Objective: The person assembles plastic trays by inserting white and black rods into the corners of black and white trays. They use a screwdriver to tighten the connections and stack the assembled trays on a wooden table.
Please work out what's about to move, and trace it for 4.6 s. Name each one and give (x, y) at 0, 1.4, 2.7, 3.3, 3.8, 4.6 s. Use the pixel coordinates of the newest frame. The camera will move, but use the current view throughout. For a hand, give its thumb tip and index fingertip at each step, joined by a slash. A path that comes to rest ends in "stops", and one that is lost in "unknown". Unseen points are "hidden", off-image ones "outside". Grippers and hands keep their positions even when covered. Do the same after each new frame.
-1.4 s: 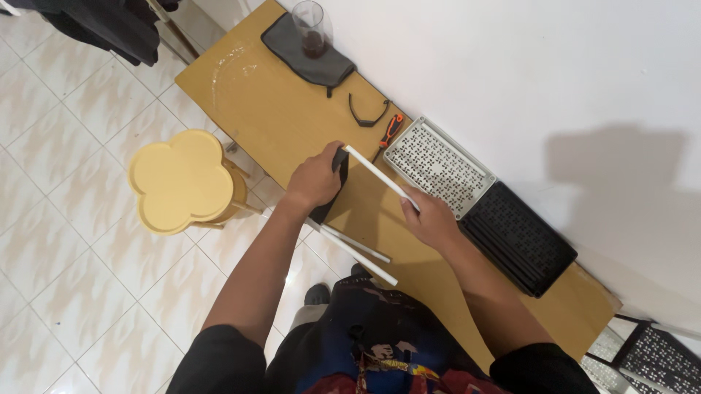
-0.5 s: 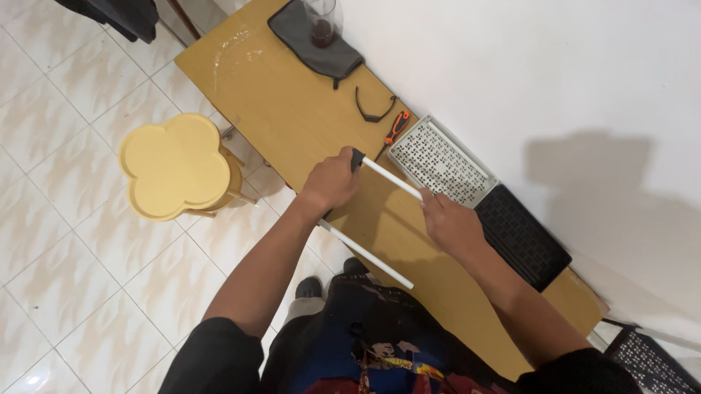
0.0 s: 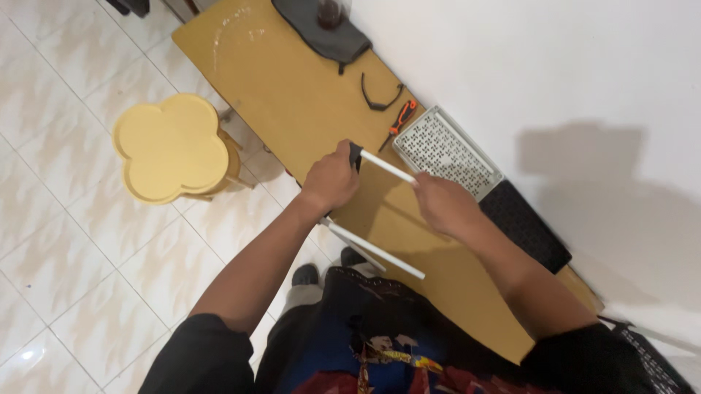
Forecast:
black perforated tray: (343, 182) (321, 168) (354, 157) (348, 150) (348, 150) (341, 146)
white plastic rod: (394, 171) (370, 192) (372, 222) (380, 209) (377, 208) (373, 211)
white plastic rod: hidden hidden hidden (467, 139) (458, 146) (381, 196)
left hand: (349, 170)/(346, 148) (298, 176)/(292, 141) (339, 174)/(339, 156) (343, 184)/(335, 156) (338, 186)/(335, 152) (335, 189)/(329, 149)
right hand: (411, 186)/(419, 192) (418, 170)/(410, 180) (476, 137)/(458, 146) (476, 173)/(487, 162) (473, 181)/(478, 169) (416, 222)/(410, 218)

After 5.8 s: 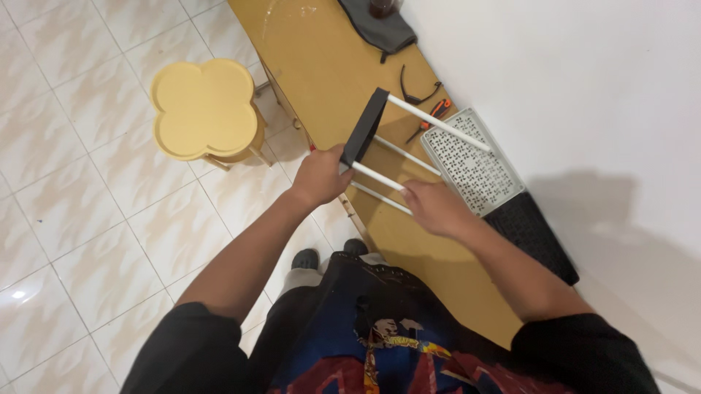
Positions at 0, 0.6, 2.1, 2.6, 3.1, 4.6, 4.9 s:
black perforated tray: (364, 130) (373, 147) (363, 170) (395, 187) (407, 182) (401, 176) (401, 176)
white plastic rod: (381, 198) hidden (428, 233) (432, 240) (437, 231) (421, 225) (421, 228)
white plastic rod: (381, 178) (358, 189) (360, 178) (352, 158) (355, 160) (361, 138) (361, 138)
left hand: (352, 174)/(344, 162) (352, 188)/(347, 180) (328, 175)/(329, 181) (351, 179)/(337, 166) (339, 154)/(338, 175) (342, 119)/(351, 122) (333, 128)/(330, 120)
right hand: (406, 194)/(409, 197) (360, 194)/(372, 209) (472, 213)/(453, 209) (450, 226)/(436, 248) (446, 232)/(433, 244) (419, 222)/(402, 225) (418, 229)/(407, 217)

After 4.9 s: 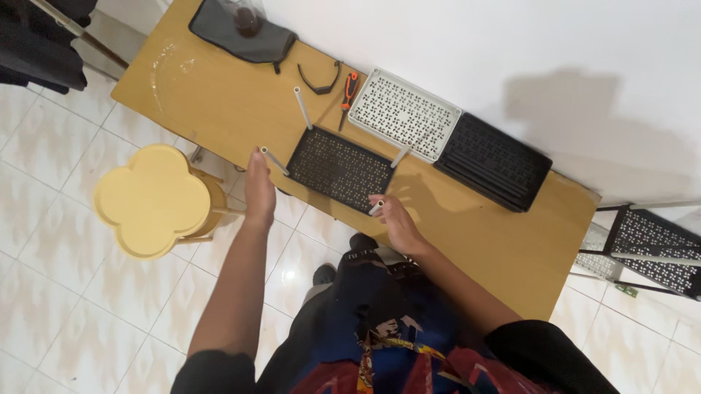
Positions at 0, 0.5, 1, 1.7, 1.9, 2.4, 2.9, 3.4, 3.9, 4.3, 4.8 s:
black perforated tray: (341, 171) (341, 171) (341, 171) (339, 158) (334, 158) (329, 155) (329, 176) stops
white plastic rod: (376, 208) (371, 208) (371, 208) (364, 206) (358, 206) (365, 193) (376, 196) stops
white plastic rod: (275, 161) (275, 161) (275, 161) (272, 141) (268, 138) (264, 141) (278, 151) stops
white perforated tray: (404, 115) (404, 115) (404, 115) (413, 104) (412, 103) (404, 84) (373, 84) (327, 128) (341, 130) (339, 129) (336, 133)
left hand: (260, 155)/(258, 147) (309, 220)/(303, 209) (349, 222)/(341, 201) (368, 211)/(368, 201) (363, 211)/(362, 202) (370, 196)/(368, 188) (362, 199)/(359, 182) (244, 133)/(261, 131) (267, 119)/(277, 126) (268, 120)/(282, 131) (268, 125)/(285, 139)
right hand: (385, 204)/(372, 196) (383, 228)/(383, 211) (372, 220)/(367, 209) (437, 155)/(437, 151) (437, 148)/(439, 143) (444, 139)/(444, 140) (413, 170)/(419, 167) (376, 192)/(377, 189) (379, 192)/(381, 189) stops

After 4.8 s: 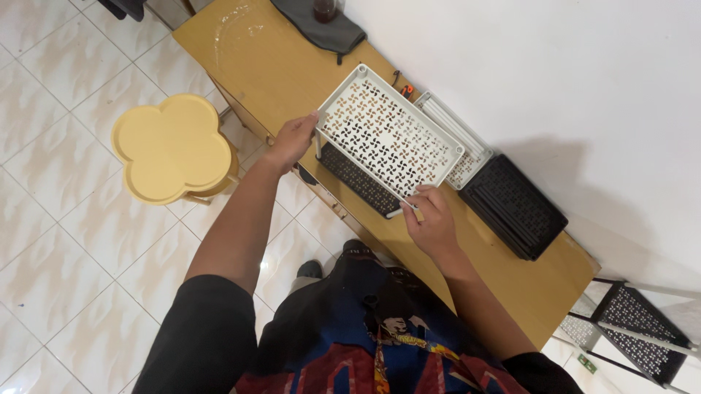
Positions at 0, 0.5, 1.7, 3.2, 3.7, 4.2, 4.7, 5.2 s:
black perforated tray: (359, 178) (376, 183) (372, 191) hidden (376, 193) (337, 167) (363, 196) hidden
white plastic rod: (394, 212) (421, 205) hidden hidden (419, 212) hidden hidden hidden
white plastic rod: (318, 144) (326, 169) hidden hidden (327, 177) hidden hidden hidden
white perforated tray: (386, 139) (395, 136) (394, 146) (404, 139) (397, 148) (372, 137) (358, 126) (364, 126)
left hand: (314, 113)/(324, 131) (322, 145)/(334, 159) (319, 156)/(323, 160) (349, 124)/(341, 136) (339, 124)/(332, 136) (355, 184)/(346, 177) (325, 170)/(318, 148) (404, 196)/(403, 151)
right hand: (403, 205)/(408, 202) (436, 190)/(445, 177) (447, 198)/(427, 194) (437, 176)/(431, 187) (439, 180)/(429, 183) (400, 187)/(378, 185) (404, 201)/(403, 192) (399, 191)/(393, 181)

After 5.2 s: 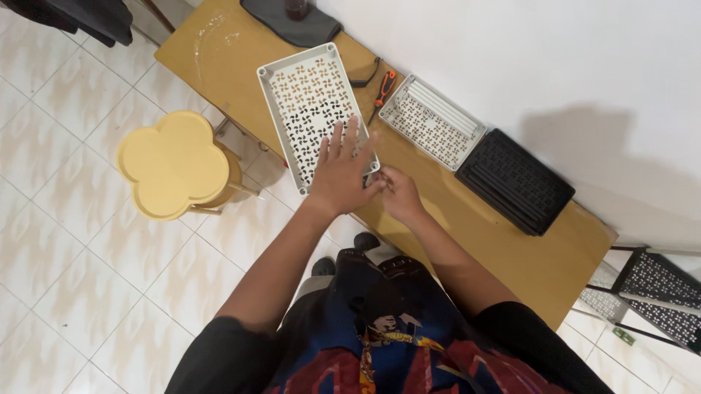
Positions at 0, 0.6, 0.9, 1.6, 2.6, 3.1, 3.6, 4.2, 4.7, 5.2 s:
black perforated tray: hidden hidden hidden hidden (350, 169) (341, 168) (304, 168) (306, 172) (304, 169) (341, 172)
left hand: (378, 184)/(370, 138) (373, 161)/(372, 144) (360, 132)/(353, 107) (367, 137)/(363, 122) (320, 180)/(342, 166) (301, 165)/(311, 156) (383, 163)/(385, 137) (388, 171)/(381, 151) (382, 165)/(378, 152) (338, 150)/(329, 127)
right hand: (377, 179)/(369, 170) (378, 157)/(365, 159) (368, 139)/(352, 147) (363, 127)/(360, 144) (413, 153)/(407, 155) (403, 141)/(394, 146) (397, 146)/(382, 153) (395, 112)/(404, 108) (394, 109)/(388, 116) (386, 108)/(384, 115)

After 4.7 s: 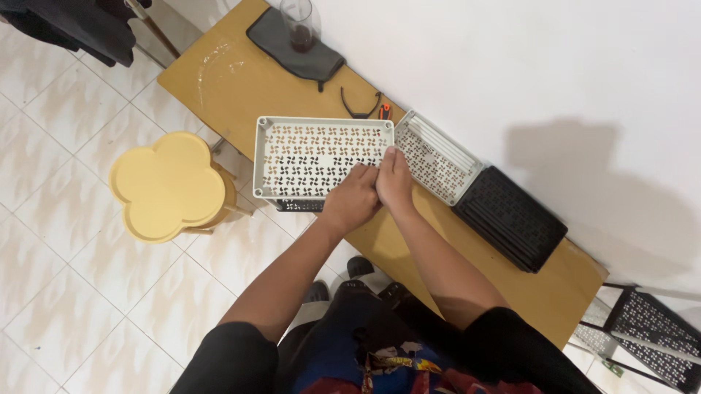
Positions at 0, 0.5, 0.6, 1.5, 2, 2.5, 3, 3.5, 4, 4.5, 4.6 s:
black perforated tray: (302, 205) (338, 207) (327, 206) (324, 200) (315, 219) (308, 224) hidden hidden hidden hidden hidden
white perforated tray: (325, 160) (325, 160) (325, 160) (323, 157) (278, 193) (257, 215) (261, 214) (297, 227) (331, 234) stops
left hand: (379, 203)/(375, 191) (337, 189)/(328, 165) (269, 161)/(252, 151) (269, 160)/(270, 171) (232, 238)/(249, 238) (225, 273)/(241, 264) (221, 272)/(240, 267) (240, 263)/(260, 266) (267, 258)/(282, 261) (268, 252)/(285, 257) (267, 251)/(284, 255)
right hand: (391, 149)/(385, 154) (384, 148)/(382, 154) (384, 148)/(384, 154) (377, 142)/(378, 142) (384, 152)/(387, 137) (369, 134)/(368, 108) (372, 133)/(366, 109) (342, 155)/(327, 157) (369, 160)/(360, 167) (374, 161)/(360, 168) (376, 164)/(360, 169)

